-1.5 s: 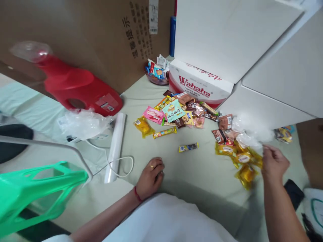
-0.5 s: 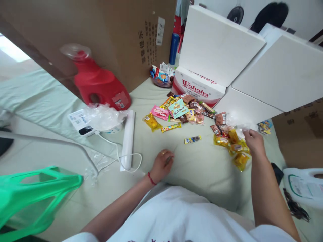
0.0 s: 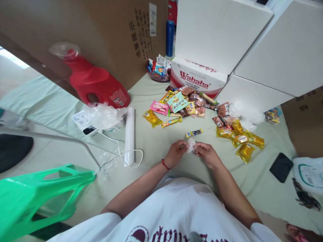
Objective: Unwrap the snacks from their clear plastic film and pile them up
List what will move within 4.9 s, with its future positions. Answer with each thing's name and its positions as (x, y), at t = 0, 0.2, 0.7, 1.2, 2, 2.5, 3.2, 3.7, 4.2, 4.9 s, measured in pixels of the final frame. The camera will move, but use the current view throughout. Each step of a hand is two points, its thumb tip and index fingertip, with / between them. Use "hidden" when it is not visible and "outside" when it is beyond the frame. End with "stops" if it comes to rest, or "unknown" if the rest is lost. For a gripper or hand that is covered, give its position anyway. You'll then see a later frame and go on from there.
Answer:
clear plastic film sheet: (191, 145) (194, 147) (171, 144) (171, 144) (170, 146) (170, 144) (171, 145) (169, 144) (169, 139) (161, 145)
translucent pink bowl: (159, 74) (159, 74) (159, 74) (157, 74) (177, 97) (188, 106) (313, 127) (280, 122) (280, 118) (280, 118)
bunch of assorted snack packets: (159, 66) (159, 66) (159, 66) (157, 66) (181, 99) (190, 113) stops
yellow stick snack: hidden hidden hidden hidden hidden hidden (182, 146) (182, 146) (182, 146) (179, 125)
left hand: (190, 146)/(187, 148) (184, 141)/(181, 143) (162, 152)/(164, 154) (161, 156)/(163, 158) (162, 154)/(164, 156) (162, 153)/(164, 154) (164, 150)/(164, 152) (163, 150)/(162, 152) (171, 147)/(164, 154) (157, 157)/(153, 162)
right hand: (194, 147)/(192, 148) (207, 141)/(206, 144) (175, 94)/(173, 88) (160, 79)/(160, 80) (192, 107)/(195, 106) (204, 113)/(207, 115) (315, 153)/(321, 154) (270, 131)/(270, 128) (261, 126)/(259, 122) (183, 127)/(181, 122)

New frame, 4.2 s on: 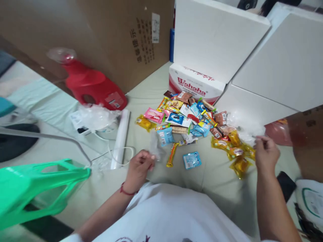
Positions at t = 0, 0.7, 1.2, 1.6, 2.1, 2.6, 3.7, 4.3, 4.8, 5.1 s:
clear plastic film sheet: (156, 147) (139, 158) (171, 157) (184, 156) (195, 160) (190, 165) (189, 149) (179, 150) (179, 155) (191, 168)
yellow stick snack: (172, 155) (172, 132) hidden hidden hidden hidden hidden hidden hidden hidden
left hand: (155, 157)/(149, 162) (138, 167)/(135, 171) (171, 171)/(164, 171) (182, 158)/(178, 161) (177, 152)/(179, 154) (183, 156)/(180, 154) (178, 152)/(174, 152) (169, 154)/(165, 155) (165, 154)/(161, 155) (165, 157)/(161, 158)
right hand: (258, 140)/(257, 136) (176, 134)/(175, 129) (180, 159)/(178, 157) (185, 160)/(186, 160) (209, 163)/(208, 162) (204, 162)/(203, 164) (207, 160)/(209, 158) (190, 159)/(189, 160) (197, 165)/(197, 165) (217, 171)/(221, 168)

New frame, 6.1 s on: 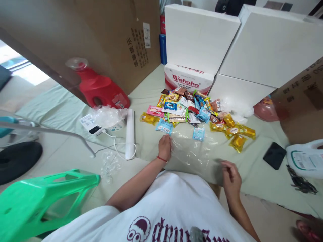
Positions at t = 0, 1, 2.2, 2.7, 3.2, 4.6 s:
clear plastic film sheet: (193, 151) (191, 148) (192, 152) (192, 152) (192, 152) (189, 141)
light blue snack packet: (204, 115) (204, 115) (209, 114) (188, 146) stops
blue biscuit packet with orange picture: hidden hidden hidden hidden (211, 125) (190, 142)
left hand: (169, 134)/(170, 140) (182, 137)/(183, 138) (180, 150)/(180, 138) (176, 146)/(180, 138) (177, 146)/(179, 136) (171, 136)/(169, 138)
right hand: (224, 169)/(220, 164) (191, 164)/(181, 158) (209, 119)/(212, 110) (193, 138)/(190, 132) (212, 125)/(213, 127) (204, 140)/(205, 144)

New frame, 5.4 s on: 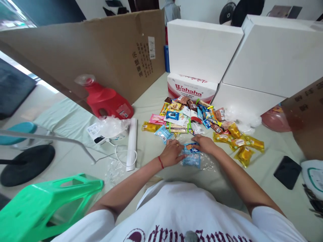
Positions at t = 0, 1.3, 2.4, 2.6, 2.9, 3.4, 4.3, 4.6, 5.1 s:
clear plastic film sheet: (196, 156) (197, 157) (196, 156) (196, 156) (192, 158) (187, 151) (188, 154) (192, 155) (199, 158)
blue biscuit packet with orange picture: (191, 148) (195, 146) (192, 159) (192, 155) (191, 158) (189, 157) (188, 156) (190, 155) (197, 159)
left hand: (187, 155)/(186, 148) (181, 164)/(182, 164) (187, 146)/(186, 148) (185, 143)/(185, 145) (185, 143)/(184, 144) (180, 150)/(182, 131) (176, 151)/(177, 145) (185, 154)/(185, 158) (192, 156)/(188, 149)
right hand: (193, 146)/(192, 141) (195, 142)/(195, 145) (193, 144)/(194, 144) (193, 143)/(194, 144) (188, 153)/(190, 152) (189, 152)/(185, 154) (192, 165)/(184, 159) (192, 163)/(185, 163) (207, 160)/(210, 155)

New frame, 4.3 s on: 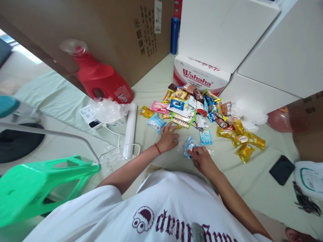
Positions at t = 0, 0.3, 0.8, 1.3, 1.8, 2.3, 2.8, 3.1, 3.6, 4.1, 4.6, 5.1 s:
clear plastic film sheet: (190, 147) (195, 149) (201, 151) (205, 151) (254, 150) (261, 137) (268, 126) (271, 120) stops
light blue snack packet: (190, 148) (193, 148) (198, 152) (206, 153) (252, 150) (260, 137) (267, 126) (271, 120) stops
blue biscuit packet with orange picture: (190, 149) (193, 148) (199, 152) (206, 153) (258, 150) hidden hidden hidden hidden hidden hidden hidden
clear plastic film sheet: hidden hidden hidden hidden (250, 126) (250, 126) (250, 126) (249, 125) (234, 131) (200, 142) (195, 147) (192, 146)
left hand: (178, 143)/(179, 137) (188, 147)/(188, 151) (194, 149)/(191, 142) (201, 156)/(201, 153) (187, 160)/(196, 154) (166, 154)/(169, 152) (167, 153)/(170, 151) (167, 153)/(170, 153) (183, 145)/(183, 146) (191, 140)/(187, 143) (190, 140)/(189, 146) (193, 139)/(190, 143)
right hand: (193, 158)/(186, 152) (193, 156)/(187, 155) (208, 154)/(211, 149) (211, 152)/(205, 151) (261, 153)/(263, 152) unknown

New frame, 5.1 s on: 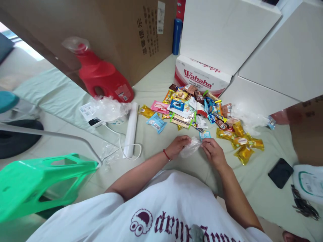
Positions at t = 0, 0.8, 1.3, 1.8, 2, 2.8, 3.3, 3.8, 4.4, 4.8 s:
clear plastic film sheet: (191, 147) (190, 148) (188, 143) (189, 145) (188, 143) (183, 148) (184, 145) (184, 146) stops
left hand: (193, 140)/(190, 144) (191, 137)/(188, 143) (186, 134)/(185, 138) (183, 130)/(180, 135) (182, 129)/(179, 133) (186, 133)/(180, 136) (183, 131)/(178, 134) (182, 133)/(178, 136) stops
right hand: (202, 147)/(199, 147) (199, 148)/(195, 148) (206, 144)/(205, 145) (199, 141)/(200, 144) (209, 135)/(208, 139) (187, 139)/(190, 142) (195, 141)/(196, 143) (191, 138)/(191, 141) (186, 138)/(187, 141) (192, 139)/(190, 141)

